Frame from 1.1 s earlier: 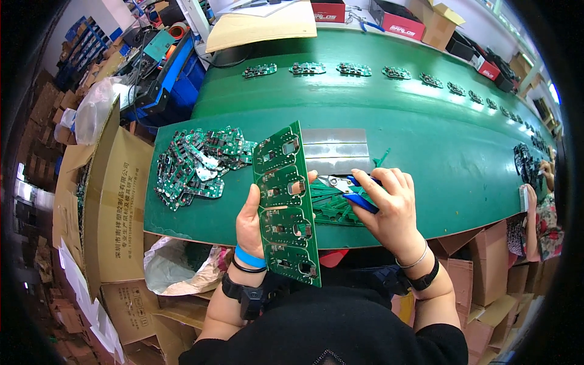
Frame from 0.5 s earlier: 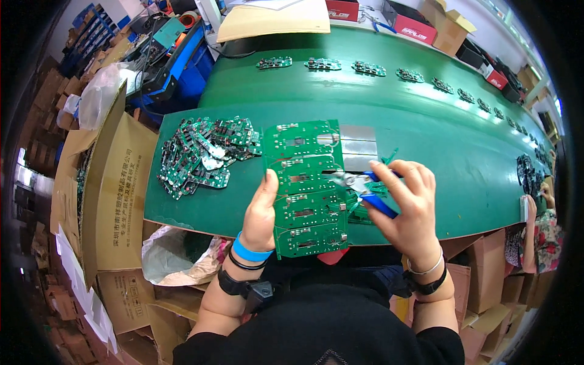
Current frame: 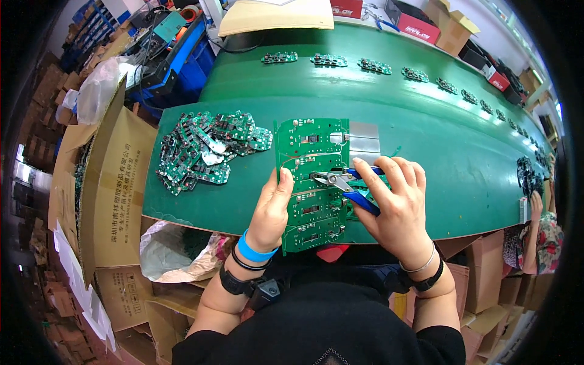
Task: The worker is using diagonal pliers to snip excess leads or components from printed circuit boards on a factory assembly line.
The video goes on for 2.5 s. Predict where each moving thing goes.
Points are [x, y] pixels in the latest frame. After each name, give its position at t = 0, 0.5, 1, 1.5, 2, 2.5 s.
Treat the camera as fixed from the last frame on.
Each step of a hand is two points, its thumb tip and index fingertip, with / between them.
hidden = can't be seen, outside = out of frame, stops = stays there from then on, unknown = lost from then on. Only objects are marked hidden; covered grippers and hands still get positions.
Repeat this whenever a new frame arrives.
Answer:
green circuit board panel: [312, 185] [312, 183] [291, 189] [296, 174] [302, 166] [300, 164]
blue-handled diagonal pliers: [349, 185] [348, 182] [357, 178] [378, 175] [340, 196] [339, 193]
left hand: [284, 168]/[304, 156] [282, 164]/[303, 154] [258, 164]/[303, 154] [256, 154]/[304, 145] [270, 147]/[293, 136] [269, 145]/[292, 137]
right hand: [361, 206]/[361, 161] [361, 204]/[359, 162] [365, 192]/[370, 163] [377, 193]/[386, 157] [355, 212]/[351, 173] [355, 213]/[349, 170]

